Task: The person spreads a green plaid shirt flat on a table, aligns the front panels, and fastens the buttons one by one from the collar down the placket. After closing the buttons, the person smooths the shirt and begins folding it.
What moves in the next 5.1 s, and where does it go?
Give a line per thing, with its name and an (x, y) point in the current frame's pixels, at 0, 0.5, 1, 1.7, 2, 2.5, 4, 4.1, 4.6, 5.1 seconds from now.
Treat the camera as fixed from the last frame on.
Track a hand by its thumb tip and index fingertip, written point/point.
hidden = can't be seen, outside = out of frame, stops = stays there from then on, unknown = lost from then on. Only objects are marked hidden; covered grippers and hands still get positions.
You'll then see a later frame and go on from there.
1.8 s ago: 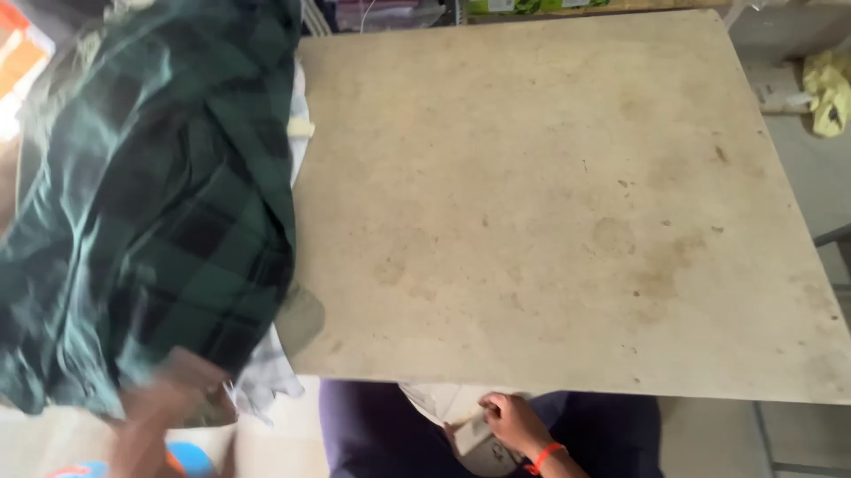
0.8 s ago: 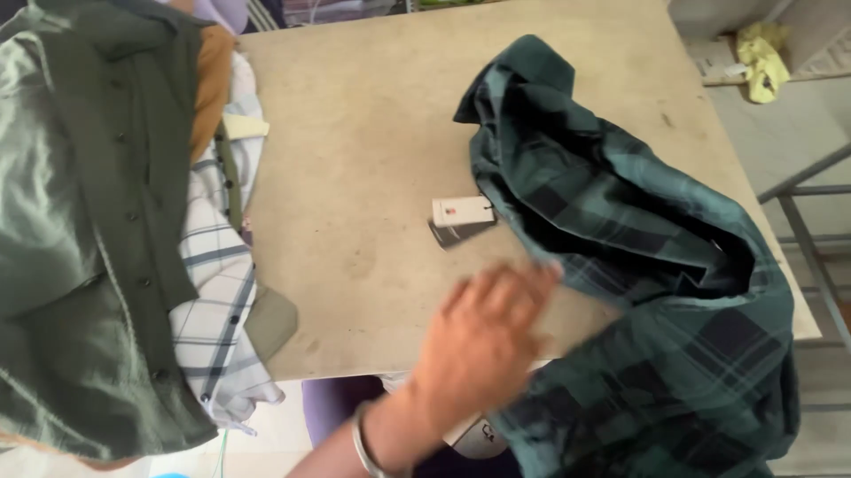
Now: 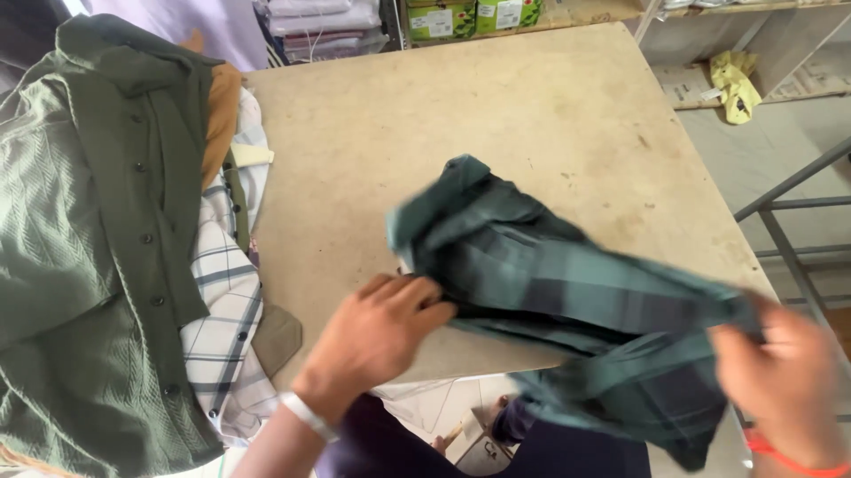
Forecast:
green plaid shirt: (578, 299) (536, 348) (503, 360) (464, 359) (553, 390) (530, 397) (558, 201) (529, 240) (486, 239) (455, 250)
left hand: (425, 324)/(447, 312) (386, 316)/(362, 239) (420, 245)/(446, 208) (399, 242)/(426, 231) (398, 275)/(436, 210) (448, 378)/(473, 309) (299, 61)/(298, 21) (328, 82)/(306, 22) (392, 217)/(397, 183) (372, 193)/(376, 175)
right hand: (704, 315)/(704, 297) (677, 331)/(677, 324) (672, 420)/(658, 407) (702, 392)/(639, 393) (818, 313)/(733, 342) (695, 360)/(658, 307) (783, 37)/(824, 76) (702, 68)/(751, 107) (618, 239)/(631, 183) (597, 325)/(599, 250)

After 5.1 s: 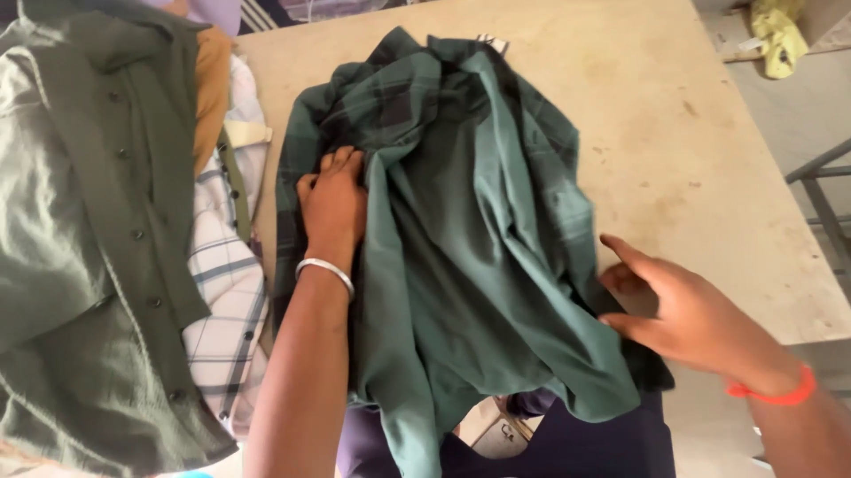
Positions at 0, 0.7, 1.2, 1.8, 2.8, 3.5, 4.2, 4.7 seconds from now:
green plaid shirt: (452, 232) (476, 231) (456, 248) (451, 264) (487, 282) (482, 244) (491, 241) (464, 265)
left hand: (356, 176)/(360, 154) (356, 189)/(360, 156) (456, 286)/(475, 229) (473, 351)/(450, 285) (446, 258)/(393, 279) (364, 131)/(358, 131) (308, 126)/(309, 122) (291, 122)/(298, 122)
right hand: (609, 319)/(611, 235) (720, 328)/(718, 289) (579, 447)/(539, 404) (579, 405)/(549, 360) (682, 318)/(651, 332) (544, 206)/(523, 177) (597, 161)/(585, 164) (569, 194)/(547, 151)

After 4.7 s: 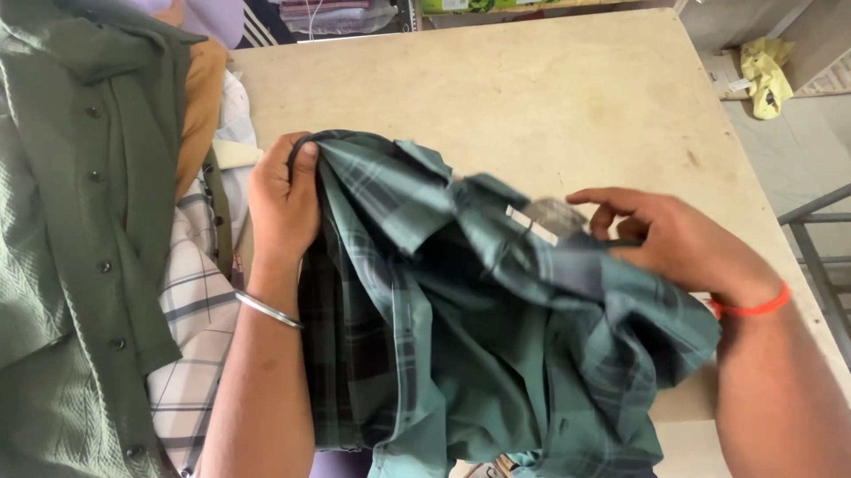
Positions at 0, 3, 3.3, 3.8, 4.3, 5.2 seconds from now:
green plaid shirt: (485, 312) (575, 287) (571, 276) (565, 275) (567, 286) (564, 318)
left hand: (310, 142)/(317, 141) (417, 166)/(395, 118) (447, 218)/(441, 173) (483, 194)/(453, 136) (477, 208)/(470, 143) unknown
right hand: (606, 243)/(586, 193) (768, 267)/(798, 193) (611, 345)/(617, 274) (603, 315)/(603, 245) (575, 254)/(585, 194) (694, 241)/(672, 242)

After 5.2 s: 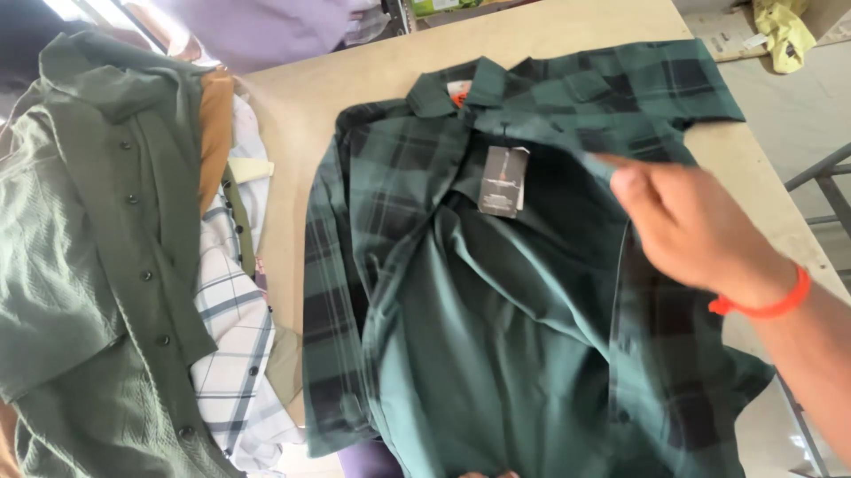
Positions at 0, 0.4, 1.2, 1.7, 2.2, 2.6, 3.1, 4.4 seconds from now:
green plaid shirt: (525, 259) (497, 241) (504, 221) (501, 221) (499, 219) (502, 214) (501, 218) (512, 224)
right hand: (617, 171)/(606, 178) (554, 304)/(552, 264) (490, 174)/(500, 177) (493, 171)/(502, 167) (490, 171)/(489, 179) (495, 171)/(489, 177) (478, 187)/(493, 171) (490, 185)/(492, 130)

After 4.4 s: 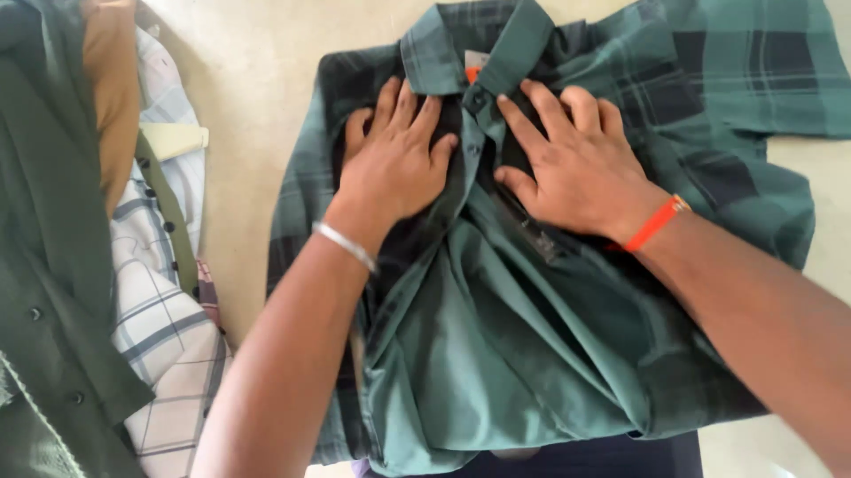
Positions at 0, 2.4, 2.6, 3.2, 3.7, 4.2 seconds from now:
green plaid shirt: (532, 232) (534, 261) (552, 279) (579, 296) (566, 314) (553, 299)
left hand: (448, 141)/(434, 90) outside outside outside/(435, 422) outside/(431, 417) (470, 477)/(420, 404)
right hand: (505, 182)/(511, 108) outside/(841, 431) outside/(708, 433) outside (498, 404)/(514, 347) (514, 331)/(489, 326)

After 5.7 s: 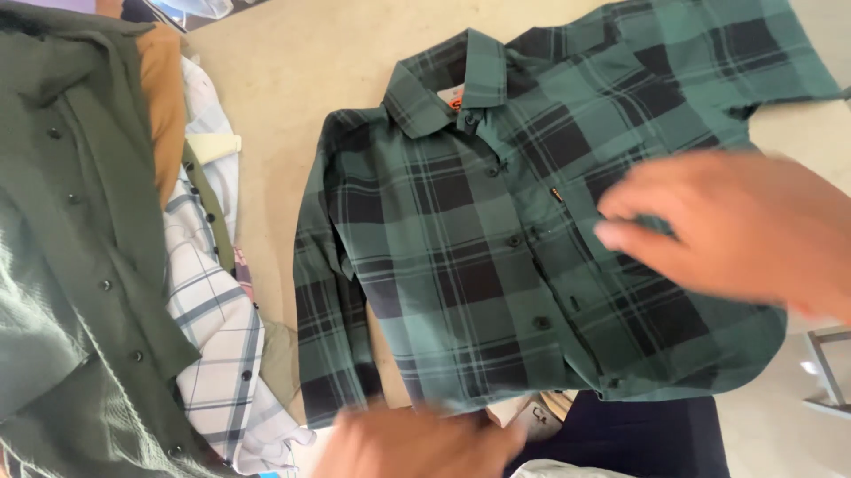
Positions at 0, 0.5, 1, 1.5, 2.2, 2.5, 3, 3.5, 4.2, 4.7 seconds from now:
green plaid shirt: (539, 226) (516, 234) (512, 228) (519, 237) (521, 237) (521, 240) (530, 242) stops
right hand: (638, 229)/(645, 209) (488, 139)/(475, 90) (478, 147)/(465, 89) (482, 151)/(469, 96) (493, 194)/(501, 178) (495, 196)/(510, 183) (501, 192)/(512, 181) (511, 176)/(509, 173) (522, 168)/(510, 169) (512, 175)/(504, 171)

